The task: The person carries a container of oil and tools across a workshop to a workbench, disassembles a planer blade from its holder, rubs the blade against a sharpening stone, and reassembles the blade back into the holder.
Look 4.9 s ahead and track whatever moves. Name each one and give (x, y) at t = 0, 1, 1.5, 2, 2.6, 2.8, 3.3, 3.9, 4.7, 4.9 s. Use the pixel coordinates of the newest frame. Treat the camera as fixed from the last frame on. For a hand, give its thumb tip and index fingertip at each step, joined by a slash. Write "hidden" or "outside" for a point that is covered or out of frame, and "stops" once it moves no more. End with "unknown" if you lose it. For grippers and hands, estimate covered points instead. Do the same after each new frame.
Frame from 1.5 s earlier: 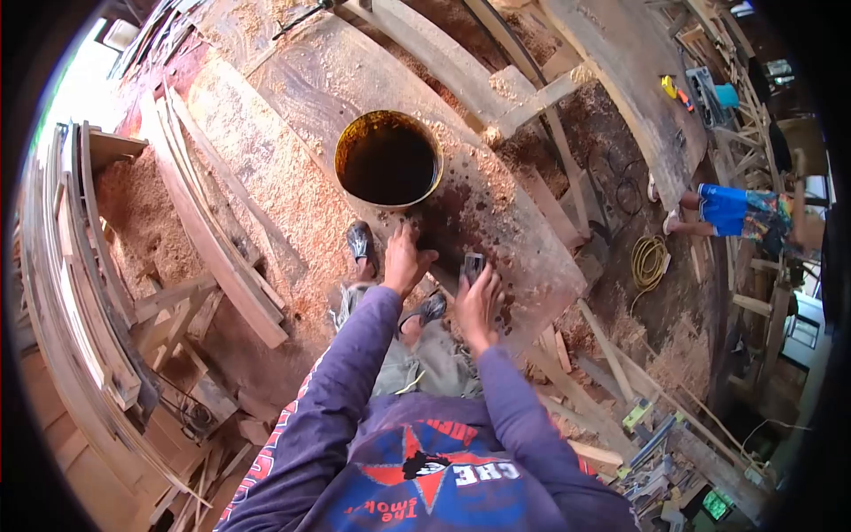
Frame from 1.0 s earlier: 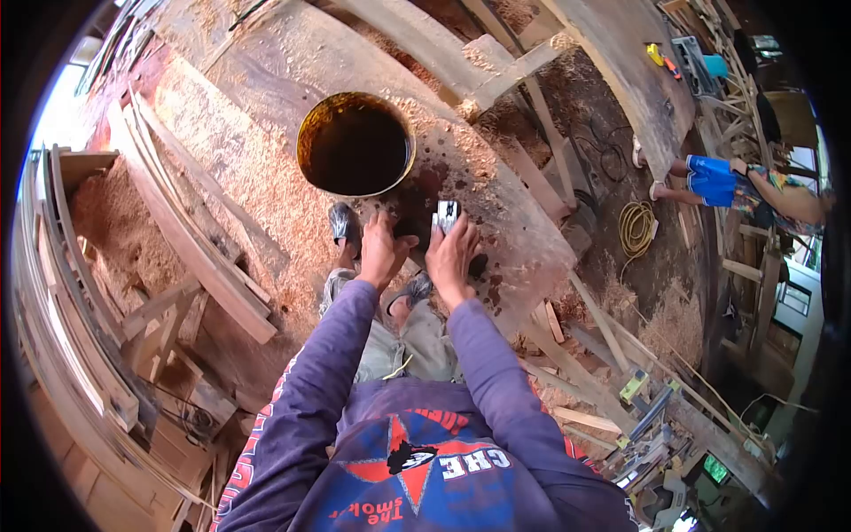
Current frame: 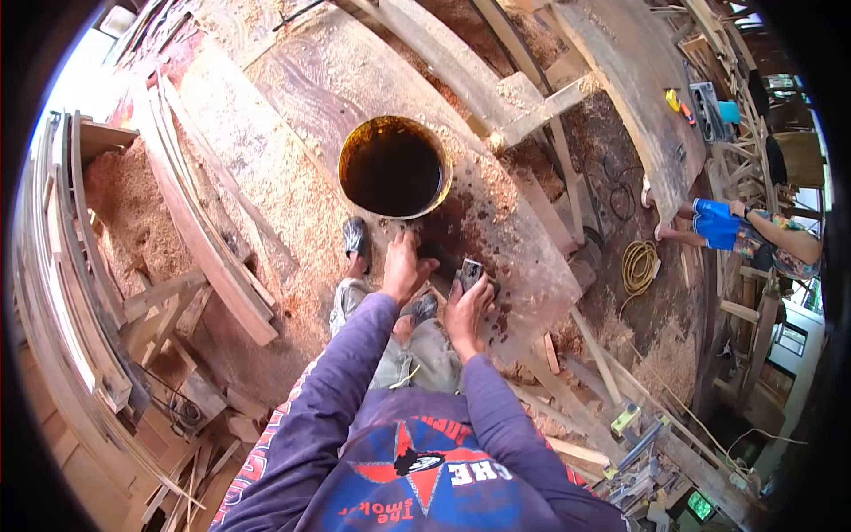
black blade holder with planer blade: (469, 277) (472, 246) (516, 260) (576, 386) (569, 438) (567, 445) (564, 453) (562, 457) (556, 447) (550, 450)
left hand: (433, 261)/(418, 241) (433, 264)/(418, 244) (433, 264)/(417, 242) (551, 426)/(564, 386) (534, 463)/(552, 462) (531, 466)/(549, 469) (532, 471)/(568, 476) (526, 479)/(559, 491) (512, 471)/(534, 477) (509, 465)/(533, 466)
right hand: (458, 273)/(486, 263) (463, 257)/(491, 246) (518, 257)/(514, 250) (587, 404)/(600, 345) (582, 443)/(596, 382) (577, 454)/(596, 387) (568, 468)/(589, 397) (577, 460)/(593, 399) (577, 443)/(588, 387) (563, 463)/(574, 389)

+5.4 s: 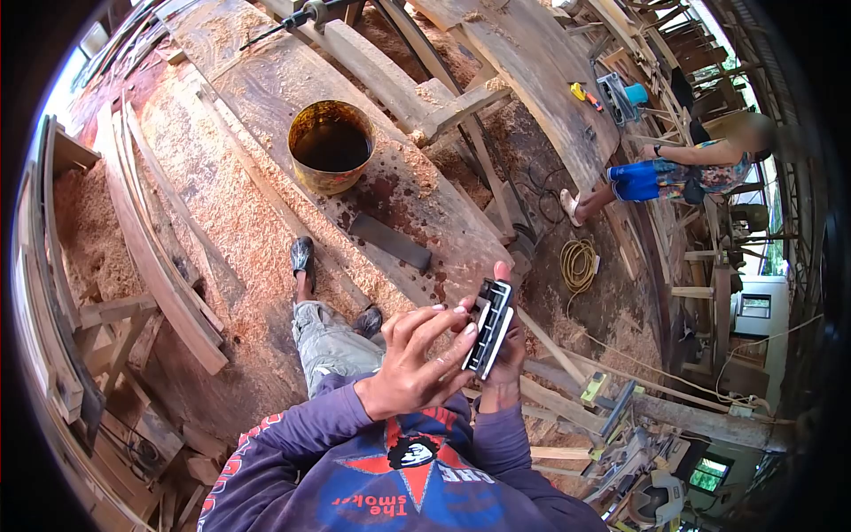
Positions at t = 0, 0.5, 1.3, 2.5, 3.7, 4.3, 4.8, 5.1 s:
black blade holder with planer blade: (488, 327) (453, 294) (411, 284) (443, 279) (488, 314) (479, 289) (456, 269) (483, 290)
dark gray rectangular sharpening stone: (391, 242) (391, 242) (391, 242) (391, 242) (400, 237) (438, 238) (414, 241) (402, 246)
left hand: (465, 371)/(475, 334) (436, 313)/(435, 305) (410, 294)/(407, 291) (440, 306)/(430, 279) (422, 242)/(383, 212) (418, 271)/(417, 233) (383, 260)/(391, 228) (386, 248)/(392, 257)
right hand: (499, 333)/(498, 269) (468, 301)/(483, 280) (408, 295)/(417, 275) (438, 299)/(452, 267) (504, 313)/(496, 303) (476, 288)/(480, 284) (451, 272)/(462, 264) (481, 291)/(484, 288)

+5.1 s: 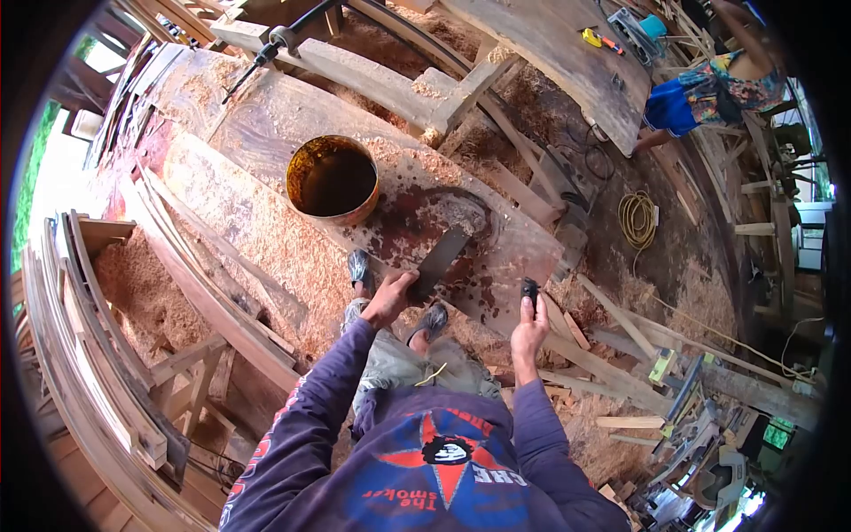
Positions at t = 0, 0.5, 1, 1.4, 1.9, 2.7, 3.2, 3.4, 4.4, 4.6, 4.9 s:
black blade holder with planer blade: (529, 294) (503, 299) (428, 267) (433, 261) (438, 246) (431, 259) (423, 262) (429, 238) (418, 264) (422, 239) (421, 239)
left hand: (418, 273)/(428, 277) (411, 278)/(401, 287) (415, 286)/(414, 260) (419, 276)/(426, 255) (423, 264)/(431, 244) (419, 269)/(424, 254) (411, 272)/(416, 258) (419, 261)/(422, 243) (405, 273)/(409, 256) (411, 270)/(411, 249) (408, 259)/(415, 243)
right hand: (526, 298)/(531, 291) (501, 304)/(508, 295) (435, 282)/(433, 265) (439, 281)/(434, 259) (437, 279)/(439, 253) (433, 283)/(435, 256) (426, 280)/(426, 258) (434, 266)/(432, 243) (429, 278)/(419, 256) (429, 274)/(423, 253) (433, 266)/(422, 248)

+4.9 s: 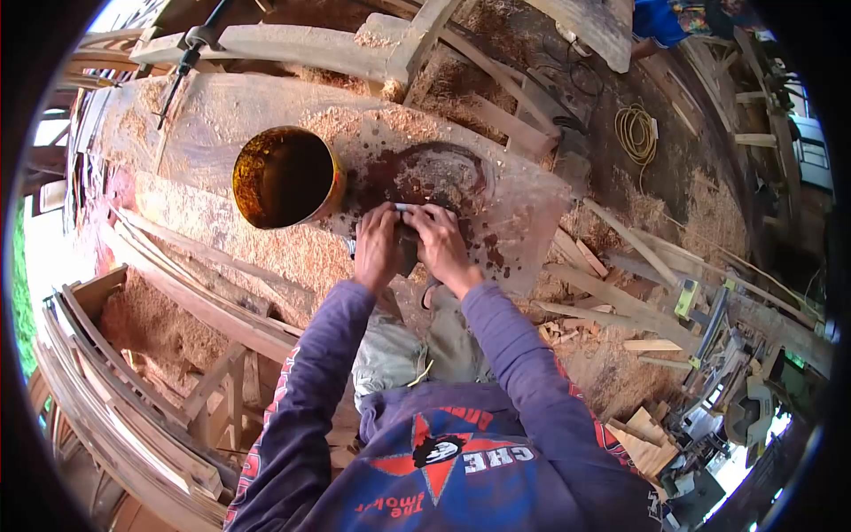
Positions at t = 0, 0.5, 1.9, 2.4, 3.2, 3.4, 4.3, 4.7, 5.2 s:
black blade holder with planer blade: (406, 215) (409, 226) (524, 338) (522, 348) (517, 347) (519, 342) (545, 371) (530, 379) (523, 376)
left hand: (396, 242)/(398, 223) (404, 244)/(401, 226) (490, 340)/(493, 333) (482, 320)/(485, 318) (478, 332)/(487, 331) (480, 340)/(489, 339) (509, 373)/(521, 361) (492, 378)/(504, 363) (480, 382)/(495, 360)
right hand: (426, 242)/(408, 226) (429, 240)/(412, 228) (552, 328)/(538, 308) (548, 331)/(530, 316) (545, 329)/(532, 318) (547, 327)/(530, 311) (579, 350)/(547, 341) (561, 356)/(538, 355) (554, 357)/(537, 352)

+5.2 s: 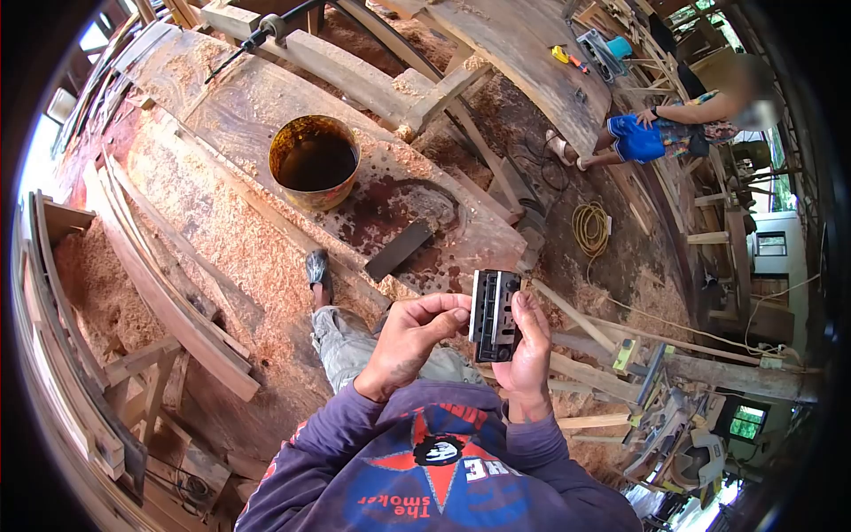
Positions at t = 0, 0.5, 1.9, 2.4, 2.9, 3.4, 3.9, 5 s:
black blade holder with planer blade: (496, 317) (490, 312) (481, 311) (480, 319) (487, 329) (478, 329) (477, 330) (487, 343)
left hand: (462, 315)/(473, 303) (458, 311)/(468, 299) (445, 313)/(448, 301) (445, 324)/(442, 316) (440, 338)/(463, 320) (438, 333)/(454, 320) (449, 332)/(451, 312) (472, 357)/(471, 330)
right hand: (522, 296)/(508, 296) (521, 294)/(501, 293) (511, 289)/(485, 283) (502, 294)/(474, 293) (494, 299)/(470, 311) (531, 304)/(477, 314) (484, 334)/(492, 313) (496, 348)/(498, 331)

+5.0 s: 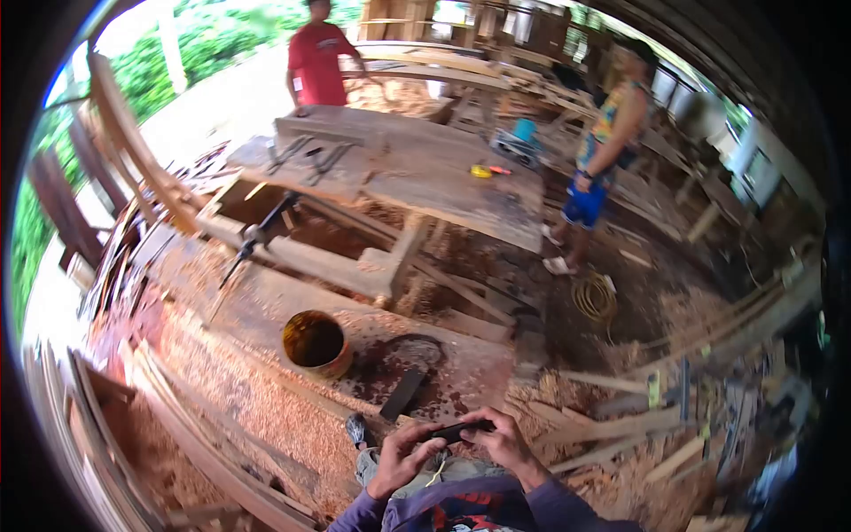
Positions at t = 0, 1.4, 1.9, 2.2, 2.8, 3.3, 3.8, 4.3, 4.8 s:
black blade holder with planer blade: (453, 432) outside hidden hidden hidden hidden (767, 466) hidden hidden
left hand: (442, 443)/(439, 427) outside unknown
right hand: (462, 433)/(462, 422) outside unknown

